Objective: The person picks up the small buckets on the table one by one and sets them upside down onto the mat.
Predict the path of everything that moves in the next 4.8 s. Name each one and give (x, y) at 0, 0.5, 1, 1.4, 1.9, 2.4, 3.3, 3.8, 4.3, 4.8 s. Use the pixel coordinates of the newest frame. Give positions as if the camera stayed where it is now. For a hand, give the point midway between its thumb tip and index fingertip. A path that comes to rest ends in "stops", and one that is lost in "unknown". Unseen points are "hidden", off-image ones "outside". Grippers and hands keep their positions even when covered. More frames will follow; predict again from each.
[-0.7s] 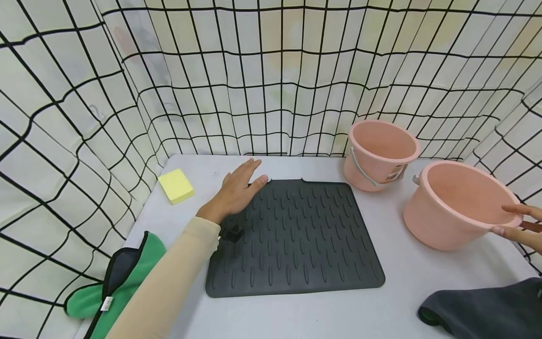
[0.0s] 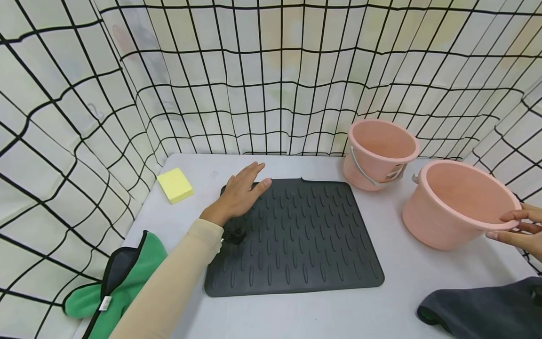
pink plastic bucket: (458, 204) (444, 199) (406, 199) (374, 195) (347, 197) (335, 194) (325, 177) (310, 178) (305, 175) (300, 169)
right hand: (480, 222) (470, 222) (439, 226) (410, 219) (383, 217) (372, 215) (356, 195) (336, 200) (329, 203) (331, 195)

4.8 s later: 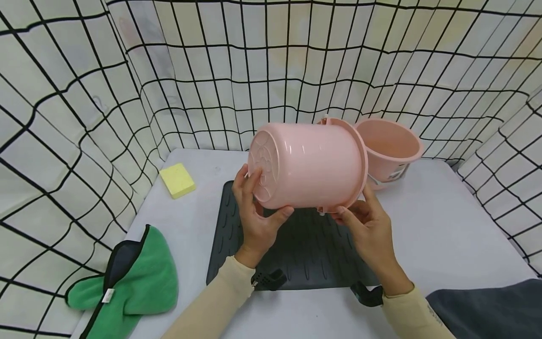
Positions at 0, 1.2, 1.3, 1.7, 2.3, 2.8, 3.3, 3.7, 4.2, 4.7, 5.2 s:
pink plastic bucket: (308, 166) (293, 165) (286, 165) (261, 161) (242, 160) (239, 174) (244, 187) stops
left hand: (266, 188) (256, 182) (250, 179) (236, 170) (231, 169) (231, 175) (238, 185) stops
right hand: (335, 193) (329, 179) (321, 179) (295, 180) (270, 187) (262, 199) (266, 210) stops

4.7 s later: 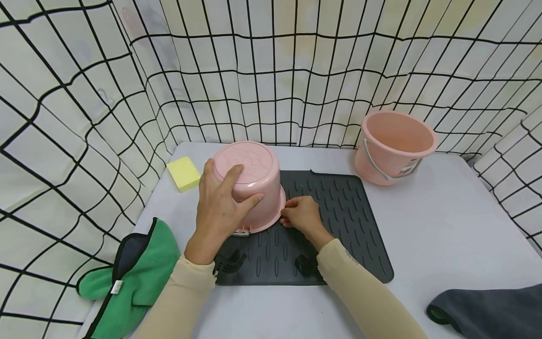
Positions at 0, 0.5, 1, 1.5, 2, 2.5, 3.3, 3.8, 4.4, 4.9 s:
pink plastic bucket with label: (395, 148) (395, 148) (395, 148) (395, 148) (395, 148) (395, 147) (393, 152) (388, 155) (382, 156) (370, 156)
left hand: (243, 183) (242, 182) (254, 180) (312, 189) (326, 184) unknown
right hand: (271, 208) (271, 207) (310, 182) (401, 147) (401, 151) (401, 154) (415, 162) (423, 176) (411, 188) (395, 196)

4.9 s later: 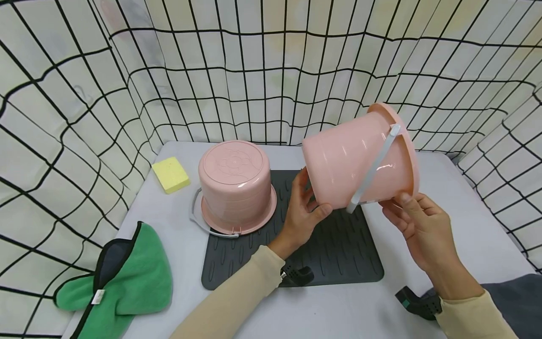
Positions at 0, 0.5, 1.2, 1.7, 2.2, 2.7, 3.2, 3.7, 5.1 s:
pink plastic bucket with label: (362, 158) (354, 159) (350, 157) (346, 161) (346, 158) (343, 160) (337, 163) (334, 173) (328, 180)
left hand: (307, 183) (300, 185) (298, 181) (294, 176) (298, 173) (299, 170) (318, 170) (326, 172) (322, 176)
right hand: (385, 196) (381, 196) (390, 182) (380, 191) (383, 190) (371, 193) (356, 204) (340, 212) (335, 213)

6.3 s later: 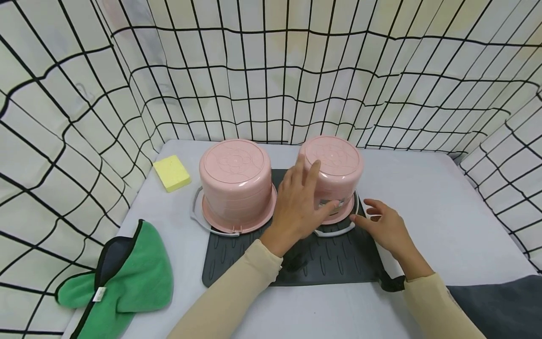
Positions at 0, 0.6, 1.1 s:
left hand: (317, 183) (274, 225) (239, 244)
right hand: (346, 206) (355, 216) (351, 233)

